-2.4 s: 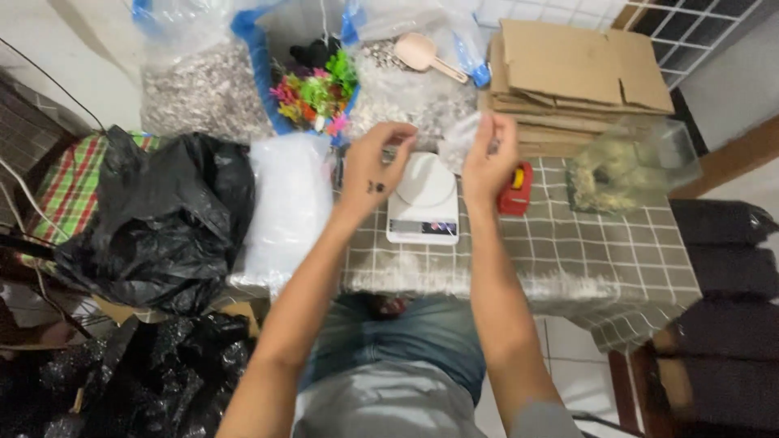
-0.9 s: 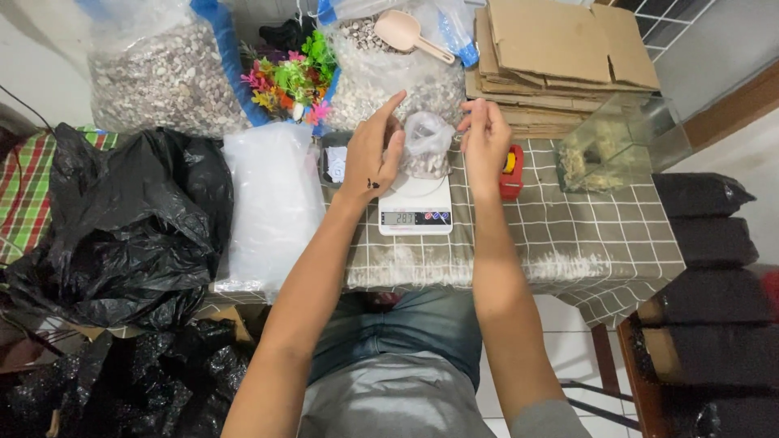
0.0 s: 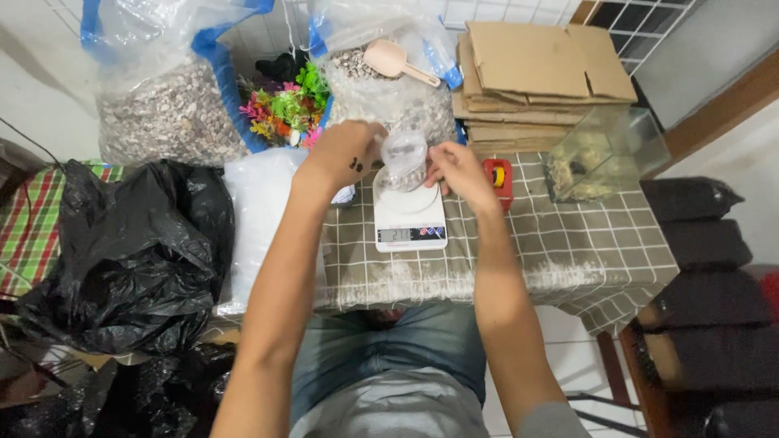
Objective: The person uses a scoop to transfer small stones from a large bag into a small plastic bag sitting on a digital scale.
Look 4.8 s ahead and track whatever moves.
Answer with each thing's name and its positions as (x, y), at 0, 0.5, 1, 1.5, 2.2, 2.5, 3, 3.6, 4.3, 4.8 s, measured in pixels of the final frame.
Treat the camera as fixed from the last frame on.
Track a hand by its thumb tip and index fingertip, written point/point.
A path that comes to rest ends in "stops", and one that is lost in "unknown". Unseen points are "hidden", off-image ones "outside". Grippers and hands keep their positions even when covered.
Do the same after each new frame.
pale pink plastic scoop: (396, 62) (395, 59) (418, 76) (436, 132) (452, 145) (451, 142) (449, 143) (465, 136) (450, 66) (474, 108)
small clear plastic bag of stones: (404, 162) (402, 157) (408, 161) (406, 169) (410, 170) (417, 170) (416, 170) stops
left hand: (372, 145)/(381, 138) (382, 136)/(393, 125) (400, 142)/(408, 142) (394, 140)/(403, 134) (403, 167)/(409, 149) (410, 182)/(409, 151) (412, 182)/(415, 144) (406, 188)/(410, 133) (380, 152)/(391, 107) (378, 130)/(394, 107)
right hand: (433, 149)/(428, 156) (413, 82)/(414, 64) (437, 84)/(440, 76) (486, 113)/(468, 119) (485, 109)/(477, 125) (480, 106)/(468, 121) (472, 105)/(461, 128) (507, 107)/(490, 120) (490, 60)/(484, 59) (509, 104)/(500, 106)

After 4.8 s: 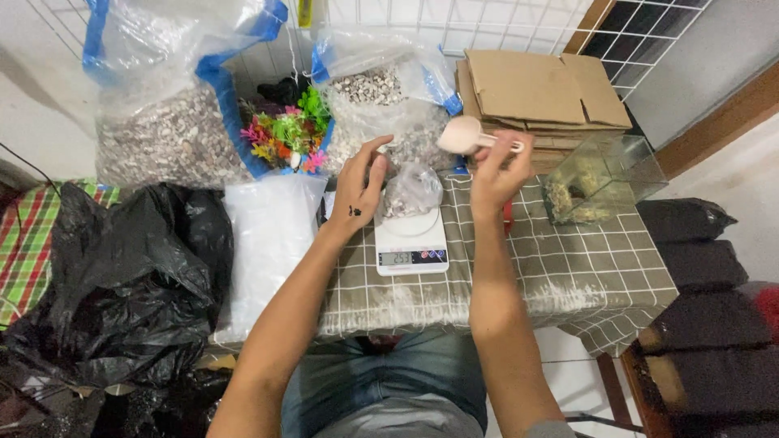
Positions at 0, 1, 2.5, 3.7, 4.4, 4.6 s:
pale pink plastic scoop: (473, 137) (456, 172) (462, 153) (475, 168) (457, 179) (454, 182)
small clear plastic bag of stones: (411, 191) (415, 194) (415, 195) (418, 197) (418, 206) (417, 206)
left hand: (379, 158)/(394, 135) (400, 178)/(403, 169) (390, 188)/(393, 184) (397, 175)/(409, 171) (402, 205)/(411, 186) (404, 206)/(409, 186)
right hand: (507, 133)/(498, 134) (483, 133)/(470, 157) (517, 129)/(488, 146) (530, 140)/(499, 155) (477, 154)/(461, 173) (469, 157)/(455, 176)

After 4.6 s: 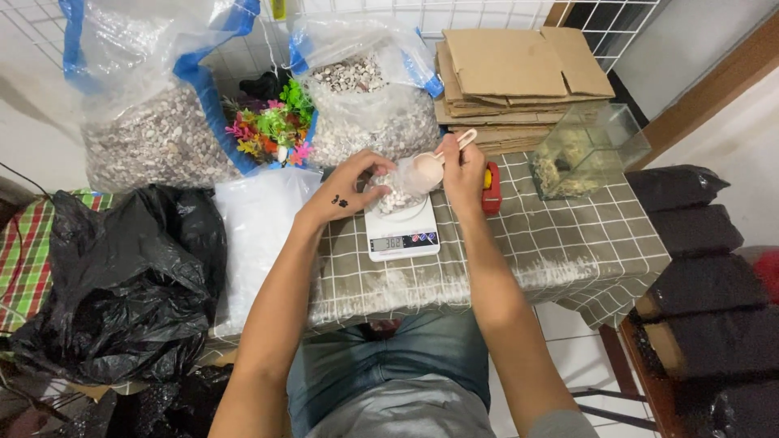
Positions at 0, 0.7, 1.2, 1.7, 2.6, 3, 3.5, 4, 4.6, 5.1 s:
pale pink plastic scoop: (437, 162) (429, 155) (445, 150) (447, 142) (449, 119) (462, 140) (444, 155) (434, 155) (431, 152) (449, 147)
left hand: (388, 188)/(392, 168) (396, 186)/(394, 152) (382, 180)/(388, 174) (354, 142)/(370, 143) (341, 136)/(351, 136) (375, 153)/(380, 151) (397, 183)/(394, 155) (410, 202)/(398, 138) (412, 204)/(407, 140) (394, 186)/(389, 173)
right hand: (449, 135)/(437, 155) (446, 129)/(428, 147) (475, 124)/(455, 142) (488, 122)/(469, 141) (463, 125)/(465, 118) (492, 116)/(477, 127) (461, 123)/(452, 139) (444, 128)/(434, 147) (441, 128)/(429, 144) (481, 120)/(464, 137)

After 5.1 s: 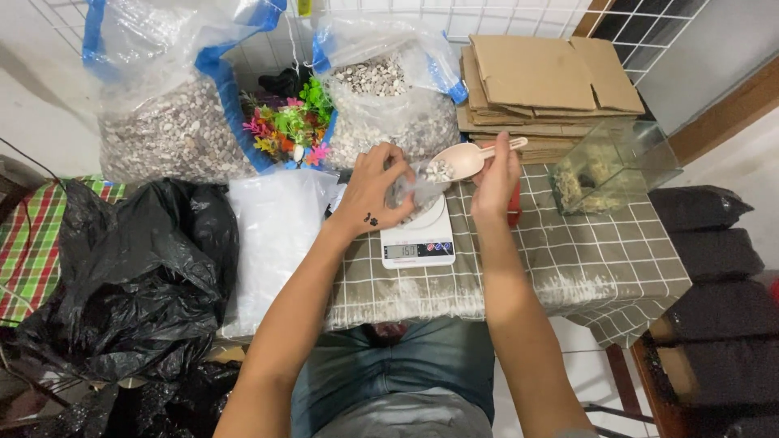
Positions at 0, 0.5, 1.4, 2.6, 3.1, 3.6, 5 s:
pale pink plastic scoop: (470, 158) (477, 155) (450, 105) (455, 165) (446, 164) (472, 157) (480, 145)
left hand: (413, 196)/(409, 183) (381, 152)/(402, 157) (336, 135)/(341, 131) (420, 208)/(413, 146) (436, 213)/(427, 150) (413, 170)/(405, 174) (348, 131)/(356, 130)
right hand: (506, 134)/(486, 149) (515, 135)/(492, 144) (445, 120)/(448, 106) (469, 139)/(456, 157) (460, 136)/(442, 155) (514, 129)/(488, 145) (529, 133)/(500, 136)

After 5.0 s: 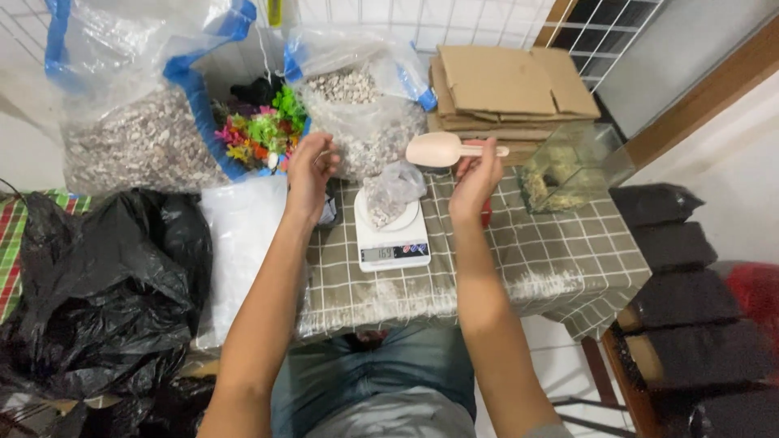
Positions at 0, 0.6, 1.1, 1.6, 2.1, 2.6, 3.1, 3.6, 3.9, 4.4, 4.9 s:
pale pink plastic scoop: (449, 150) (441, 165) (429, 170) (420, 176) (438, 161) (426, 92) (456, 136) (457, 157) (454, 169) (417, 180) (433, 166)
left hand: (321, 139)/(329, 138) (385, 184)/(385, 155) (388, 222)/(391, 171) (395, 216)/(400, 172) (379, 198)/(374, 186) (332, 157)/(343, 146) (302, 140)/(309, 138) (308, 144)/(315, 136) (351, 156)/(357, 148) (386, 216)/(383, 183) (396, 215)/(389, 162)
right hand: (494, 138)/(468, 141) (477, 137)/(452, 154) (449, 141)/(431, 163) (434, 142)/(418, 167) (477, 138)/(455, 150) (444, 95)/(442, 91) (490, 130)/(472, 139) (508, 138)/(472, 149) (501, 137)/(466, 155) (425, 150)/(409, 172) (459, 136)/(436, 155)

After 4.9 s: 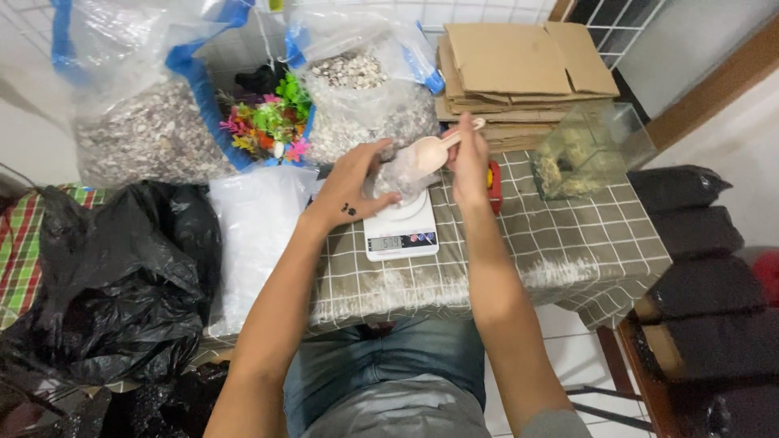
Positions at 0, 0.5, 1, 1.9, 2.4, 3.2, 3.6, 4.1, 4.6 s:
pale pink plastic scoop: (439, 147) (457, 135) (411, 59) (462, 129) (430, 149) (450, 145) (466, 137) (464, 128) (438, 84)
left hand: (401, 199)/(393, 144) (403, 185)/(400, 164) (367, 147)/(364, 135) (368, 151)/(369, 129) (382, 187)/(397, 153) (378, 177)/(406, 165) (357, 155)/(374, 152) (284, 126)/(301, 121) (285, 125)/(304, 121)
right hand: (466, 115)/(443, 136) (514, 113)/(475, 123) (436, 67)/(427, 58) (517, 107)/(489, 112) (445, 119)/(435, 134) (493, 112)/(465, 128) (518, 114)/(485, 124) (514, 110)/(488, 119) (477, 80)/(464, 82)

